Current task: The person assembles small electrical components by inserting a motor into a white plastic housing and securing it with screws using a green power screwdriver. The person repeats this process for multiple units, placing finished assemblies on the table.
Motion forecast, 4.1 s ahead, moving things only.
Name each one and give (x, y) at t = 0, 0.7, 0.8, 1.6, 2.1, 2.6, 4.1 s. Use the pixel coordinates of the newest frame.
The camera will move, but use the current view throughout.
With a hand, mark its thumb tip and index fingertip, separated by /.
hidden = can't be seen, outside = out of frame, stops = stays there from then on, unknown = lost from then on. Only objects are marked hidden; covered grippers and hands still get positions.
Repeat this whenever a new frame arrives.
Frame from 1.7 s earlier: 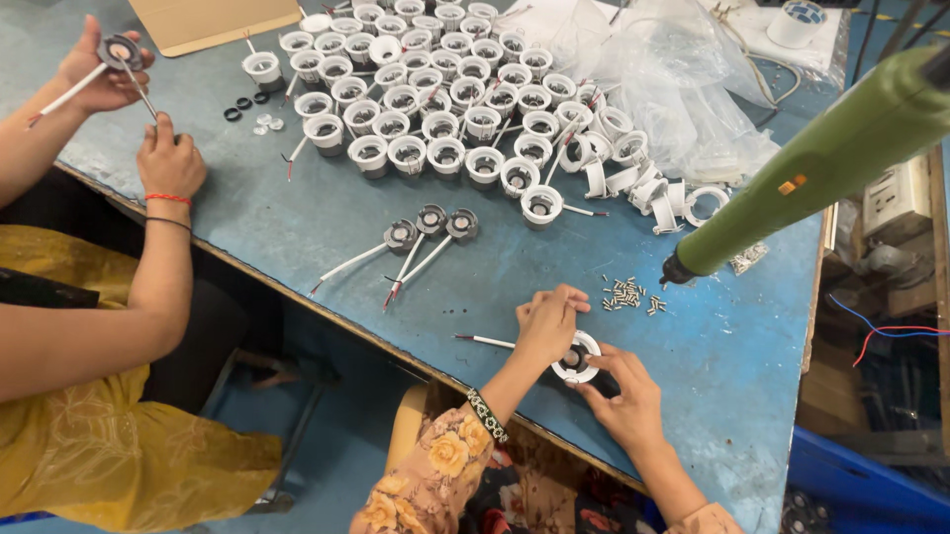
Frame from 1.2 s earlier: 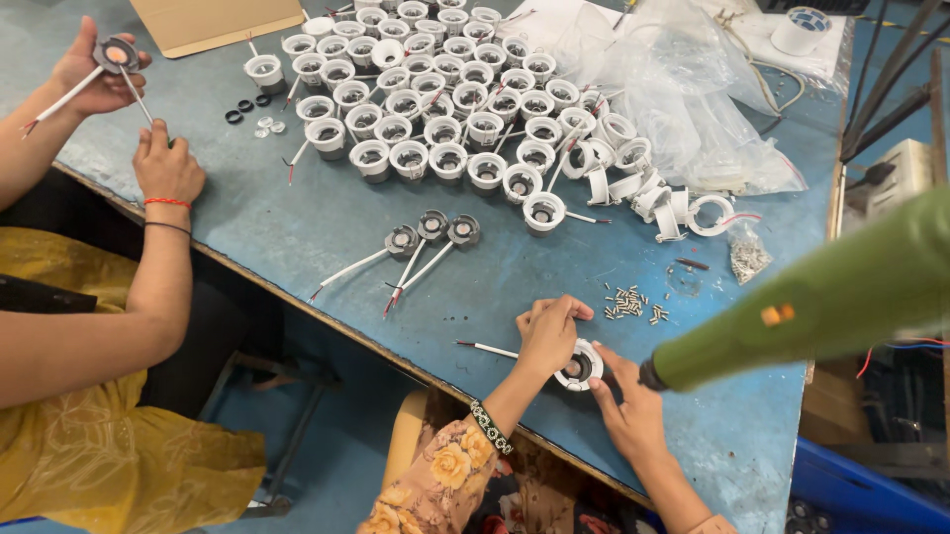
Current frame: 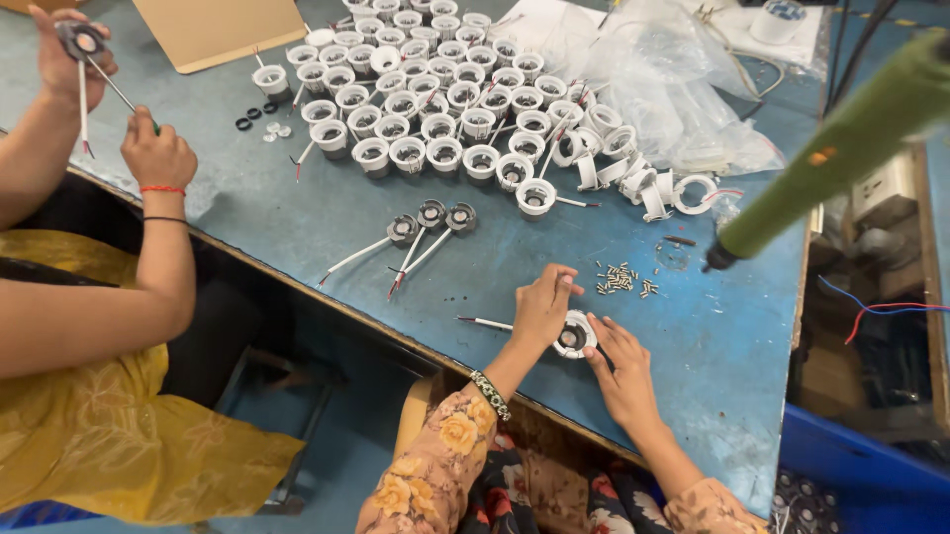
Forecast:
green power screwdriver: (831, 160) (831, 160) (831, 160) (831, 160) (831, 160) (831, 160) (760, 172)
white housing with wired motor: (573, 335) (570, 355) (564, 360) (558, 358) (557, 354) (557, 355) (571, 356)
left hand: (568, 278)/(574, 273) (571, 379)/(553, 318) (568, 384)/(553, 326) (569, 385)/(563, 337) (572, 388)/(563, 339) (573, 386)/(564, 336) (579, 385)/(577, 343)
right hand: (584, 350)/(589, 317) (574, 385)/(586, 338) (571, 384)/(584, 342) (569, 387)/(571, 336) (638, 299)/(643, 292) (589, 346)/(589, 341) (779, 206)/(835, 168)

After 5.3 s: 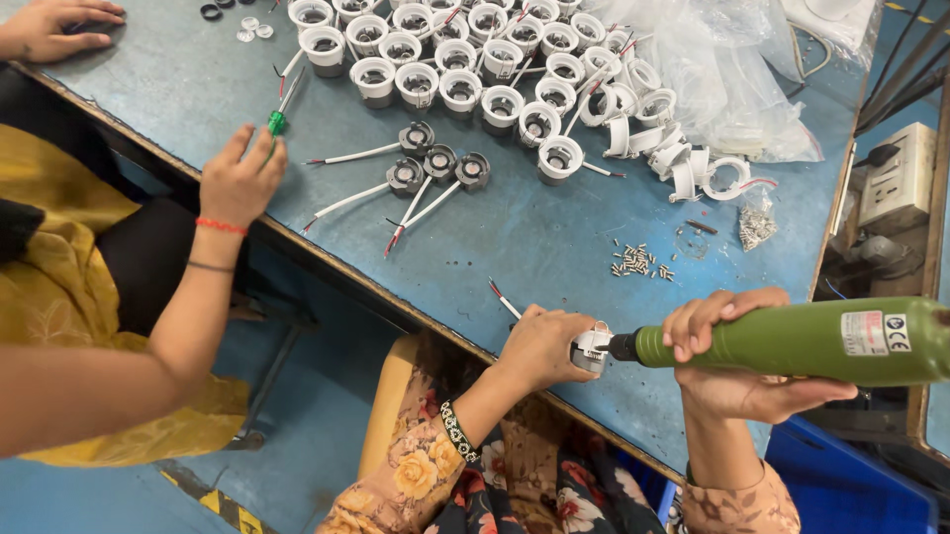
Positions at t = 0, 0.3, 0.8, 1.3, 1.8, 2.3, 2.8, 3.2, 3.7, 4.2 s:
green power screwdriver: (787, 341) (784, 347) (772, 345) (807, 388) outside stops
white housing with wired motor: (589, 350) (592, 350) (597, 352) (596, 346) (627, 378) (605, 377) (593, 366) (586, 371) (585, 370) (582, 365)
left hand: (595, 375)/(599, 335) (598, 370)/(602, 338) (597, 369)/(605, 337) (600, 370)/(600, 336) (639, 413)/(633, 345) (600, 419)/(598, 353) (595, 399)/(596, 347) (595, 408)/(604, 348) (595, 404)/(601, 353) (596, 400)/(598, 346)
right hand: (870, 404)/(729, 332) (865, 418)/(728, 338) (861, 429)/(727, 347) (833, 414)/(715, 336) (727, 417)/(717, 358) (604, 406)/(622, 354) (595, 391)/(614, 348) (643, 350)/(646, 322) (662, 284)/(670, 282) (634, 368)/(624, 363)

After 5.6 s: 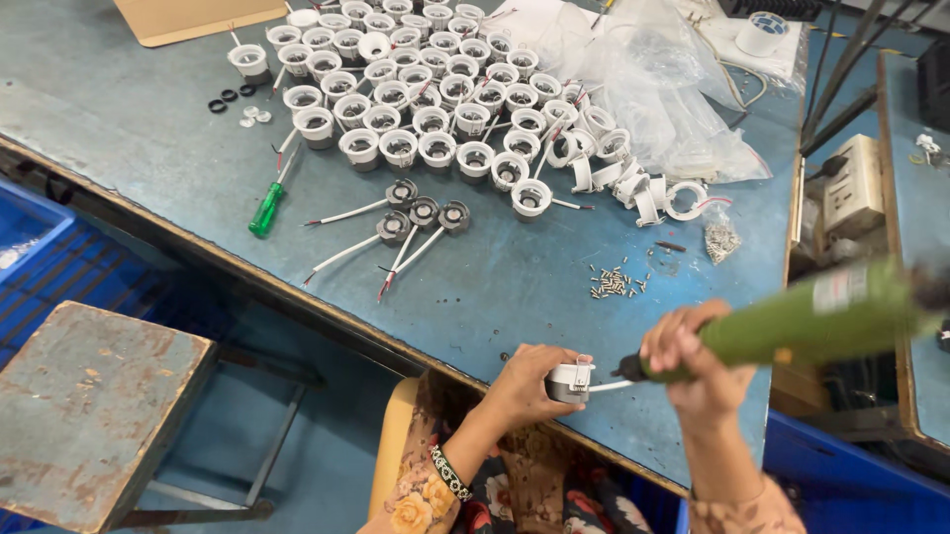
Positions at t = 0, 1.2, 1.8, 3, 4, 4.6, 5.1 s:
green power screwdriver: (772, 329) (726, 362) (728, 379) (816, 269) stops
white housing with wired motor: (568, 381) (574, 382) (578, 380) (526, 244) (537, 189) stops
grey motor with white wire: (454, 217) (454, 217) (454, 217) (454, 217) (470, 223) (511, 230) (511, 230)
grey motor with white wire: (423, 211) (423, 211) (423, 211) (423, 211) (448, 227) (487, 254) (487, 254)
grey motor with white wire: (401, 193) (401, 193) (401, 193) (401, 193) (424, 208) (477, 226) (477, 226)
left hand: (579, 409)/(585, 365) (584, 402)/(584, 362) (586, 405)/(587, 364) (525, 260)/(532, 251) (465, 246)/(454, 212) (530, 351)/(518, 315) (519, 313)/(512, 303)
right hand: (685, 341)/(688, 328) (644, 368)/(643, 361) (639, 379)/(644, 375) (637, 392)/(648, 379) (640, 406)/(645, 399) (647, 284)/(649, 280) (596, 138)/(604, 122)

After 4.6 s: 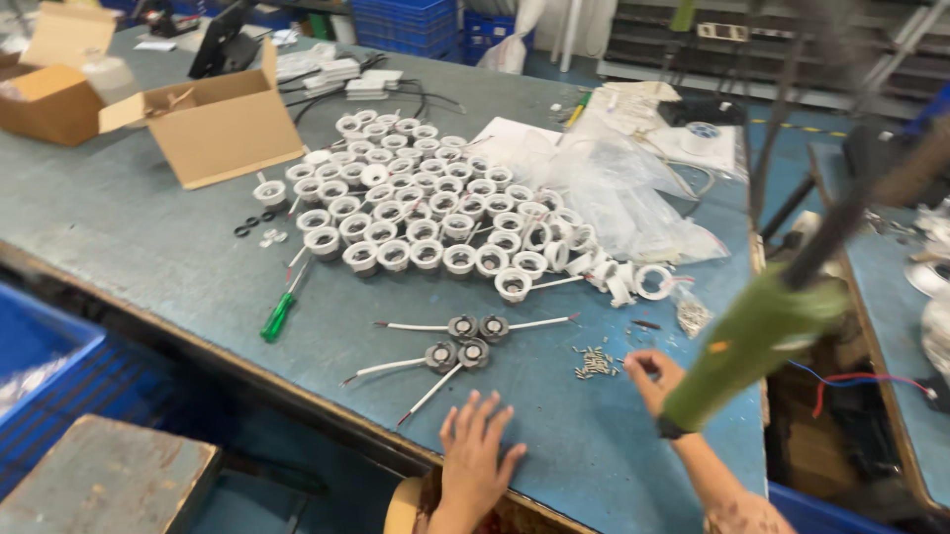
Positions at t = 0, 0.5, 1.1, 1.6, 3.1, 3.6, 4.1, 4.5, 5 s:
white housing with wired motor: (512, 283) (512, 283) (512, 283) (512, 283) (527, 267) (505, 238) (478, 235) (490, 247) (490, 247)
grey motor with white wire: (494, 328) (494, 328) (494, 328) (494, 328) (494, 328) (494, 328) (494, 328) (497, 321) (497, 304)
left hand: (520, 437)/(505, 401) (511, 401)/(503, 392) unknown
right hand: (626, 362)/(629, 358) (563, 237)/(567, 223) (538, 220)/(541, 207) (564, 233)/(570, 221) unknown

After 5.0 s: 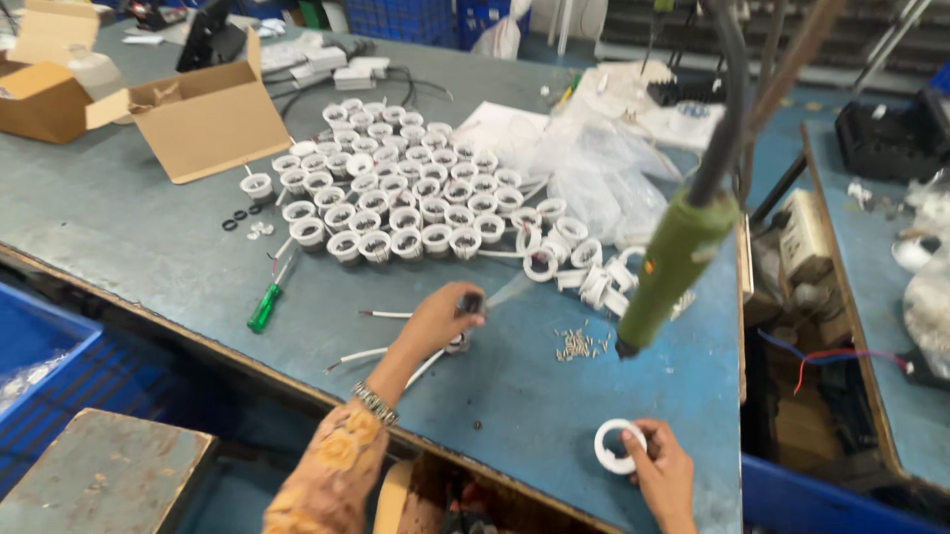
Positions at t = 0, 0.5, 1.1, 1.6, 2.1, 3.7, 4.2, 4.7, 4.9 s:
white plastic ring housing: (619, 445) (640, 446) (640, 432) (586, 455) (559, 442) (526, 430) stops
grey motor with white wire: (471, 304) (554, 428) (558, 424) (561, 411) (561, 411) (557, 417) (549, 417) (554, 414) (561, 414)
left hand: (481, 325)/(481, 299) (537, 419)/(571, 409) (555, 451)/(560, 400) (592, 500)/(589, 420) (545, 440)/(561, 413) (538, 458)/(520, 403) unknown
right hand: (628, 435)/(632, 430) (651, 435)/(652, 428) (654, 441)/(649, 429) (608, 440)/(590, 432) (603, 449)/(586, 436) (561, 447)/(562, 391) (550, 443)/(550, 403) (552, 436)/(553, 395) (561, 437)/(562, 390)

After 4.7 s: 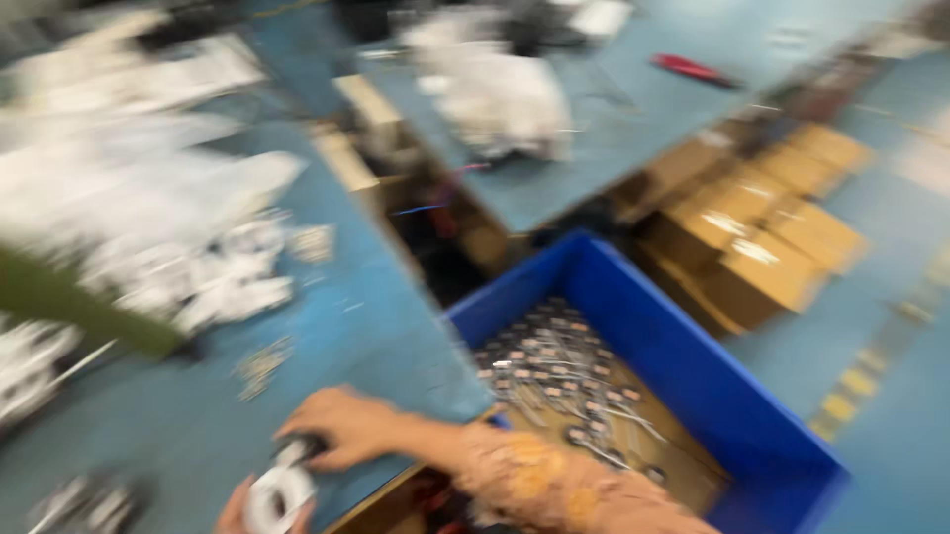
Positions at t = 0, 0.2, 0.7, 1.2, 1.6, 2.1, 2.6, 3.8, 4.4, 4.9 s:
white plastic ring housing: (279, 501) (279, 502) (286, 465) (285, 468) (285, 465) (284, 466) (279, 466) (296, 455) (292, 464) (291, 486)
grey motor with white wire: (301, 448) (299, 447) (295, 465) (293, 467) (292, 464) (289, 466) (283, 468) (296, 458) (295, 469) (296, 501)
left hand: (314, 508)/(254, 485) (315, 508)/(254, 484) (313, 479)/(249, 448) (311, 481)/(253, 445) (314, 478)/(259, 442) (308, 481)/(255, 439) (309, 480)/(246, 446) (249, 451)/(260, 429) (309, 486)/(238, 462) (320, 500)/(261, 466)
right hand: (312, 470)/(280, 439) (317, 466)/(277, 432) (333, 463)/(288, 416) (331, 464)/(287, 422) (328, 490)/(280, 430) (314, 453)/(285, 430) (306, 446)/(282, 428) (319, 435)/(285, 430) (335, 407)/(314, 396) (335, 497)/(299, 454)

